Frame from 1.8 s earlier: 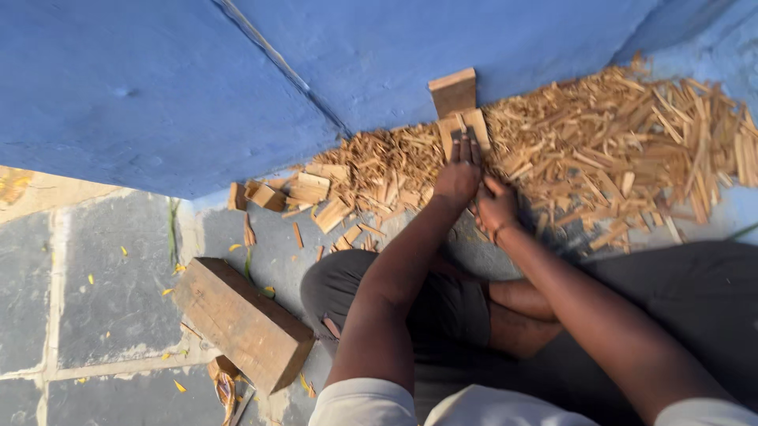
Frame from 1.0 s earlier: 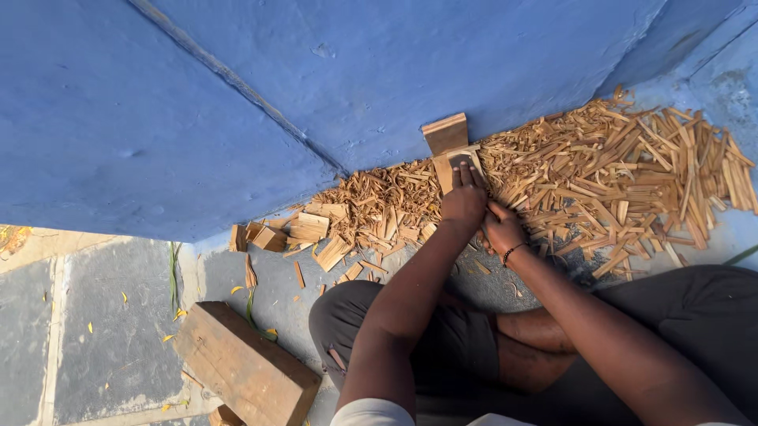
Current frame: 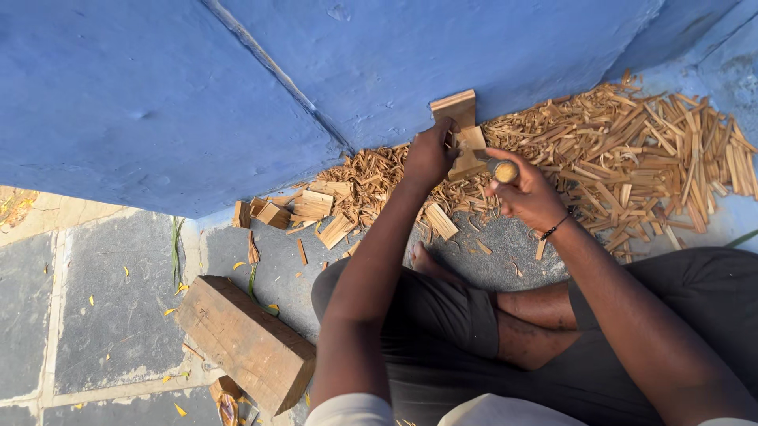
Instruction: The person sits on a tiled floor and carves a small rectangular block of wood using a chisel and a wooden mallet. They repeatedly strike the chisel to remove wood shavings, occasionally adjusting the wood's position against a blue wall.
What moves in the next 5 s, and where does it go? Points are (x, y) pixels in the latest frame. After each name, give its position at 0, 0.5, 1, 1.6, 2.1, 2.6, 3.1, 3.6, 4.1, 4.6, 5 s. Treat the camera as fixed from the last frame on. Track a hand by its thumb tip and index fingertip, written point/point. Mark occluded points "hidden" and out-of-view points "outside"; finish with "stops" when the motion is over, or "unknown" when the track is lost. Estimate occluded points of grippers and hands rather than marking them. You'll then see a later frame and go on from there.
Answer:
wide-bladed chisel with grey handle: (495, 166) (502, 104) (491, 118) (486, 99) (480, 106) (483, 109) (482, 105) (481, 118) (478, 113) (472, 123) (478, 118)
small thin wooden stick: (451, 138) (463, 130) (464, 136) (458, 131) (463, 142) (460, 147) (455, 150) (458, 150) (455, 144) (456, 150) (458, 153)
left hand: (456, 148)/(452, 131) (462, 133)/(463, 123) (462, 142)/(459, 138) (462, 137)/(460, 134) (462, 143)/(462, 140) (458, 145)/(458, 143) stops
right hand: (489, 183)/(488, 152) (488, 97)/(515, 97) (472, 115)/(492, 105) (493, 61)/(494, 85) (475, 67)/(481, 91) (496, 62)/(494, 88) (510, 52)/(506, 81) (484, 76)/(484, 101) (486, 75)/(484, 100) (474, 80)/(475, 106) (496, 79)/(492, 106)

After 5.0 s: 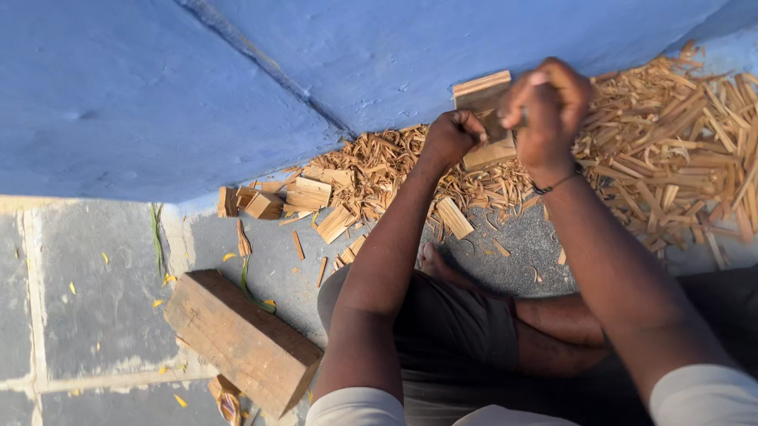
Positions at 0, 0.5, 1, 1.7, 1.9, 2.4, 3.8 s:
wide-bladed chisel with grey handle: (509, 121) (503, 124) (508, 123) (554, 137) (549, 158) (608, 157) (528, 178)
small thin wooden stick: (480, 141) (479, 137) (479, 142) (480, 136) (480, 133) (480, 128) (494, 116)
left hand: (481, 134)/(480, 132) (483, 129)/(481, 128) (483, 137)/(480, 133) (479, 114)/(483, 113) (467, 130)/(475, 123) (473, 149)/(473, 144) (500, 142)/(497, 130)
right hand: (540, 73)/(529, 106) (525, 73)/(514, 102) (537, 87)/(525, 102) (594, 129)/(567, 134) (571, 172)/(563, 174) (587, 218)/(604, 184) (527, 205)/(531, 189)

